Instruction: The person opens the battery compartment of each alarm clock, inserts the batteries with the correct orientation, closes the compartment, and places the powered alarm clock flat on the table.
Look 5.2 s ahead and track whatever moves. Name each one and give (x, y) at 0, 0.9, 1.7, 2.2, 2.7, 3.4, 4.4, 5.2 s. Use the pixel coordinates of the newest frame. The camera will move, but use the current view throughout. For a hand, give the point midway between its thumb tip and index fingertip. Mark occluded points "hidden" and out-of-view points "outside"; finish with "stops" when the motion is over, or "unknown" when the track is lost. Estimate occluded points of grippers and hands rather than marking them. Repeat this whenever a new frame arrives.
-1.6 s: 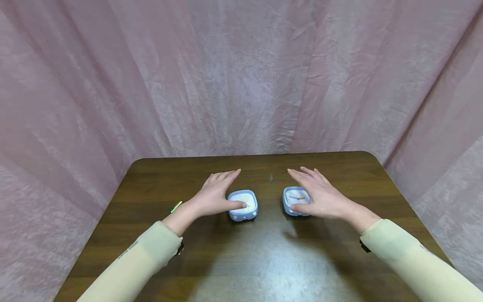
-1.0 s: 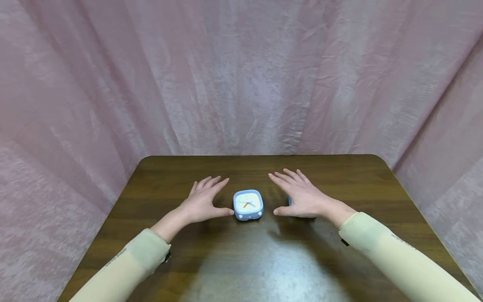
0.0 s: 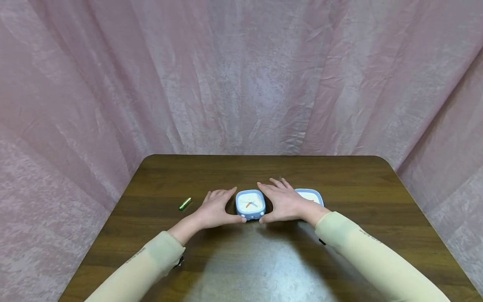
light blue alarm clock: (251, 205) (251, 205) (250, 203) (249, 199) (250, 196) (250, 196) (254, 185) (254, 184)
left hand: (239, 202) (241, 202) (243, 202) (241, 198) (242, 196) (242, 194) (237, 186) (242, 183)
right hand: (256, 201) (252, 201) (252, 200) (251, 197) (253, 194) (252, 196) (257, 186) (256, 184)

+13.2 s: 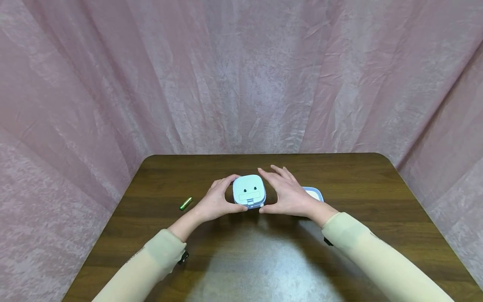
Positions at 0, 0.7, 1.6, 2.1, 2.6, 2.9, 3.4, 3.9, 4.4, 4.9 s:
light blue alarm clock: (249, 191) (247, 194) (245, 200) stops
light blue battery cover: (250, 197) (248, 200) (245, 206) stops
right hand: (257, 189) (252, 193) (249, 199) stops

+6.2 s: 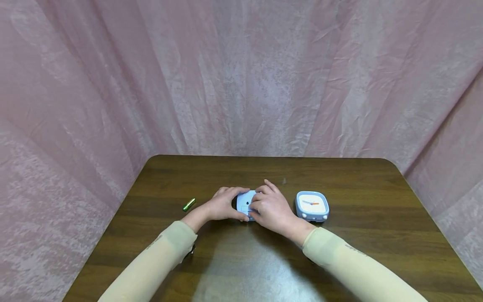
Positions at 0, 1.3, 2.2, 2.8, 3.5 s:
light blue battery cover: (246, 210) (250, 207) (272, 228) stops
right hand: (248, 211) (249, 208) (277, 226) (276, 231) (274, 232)

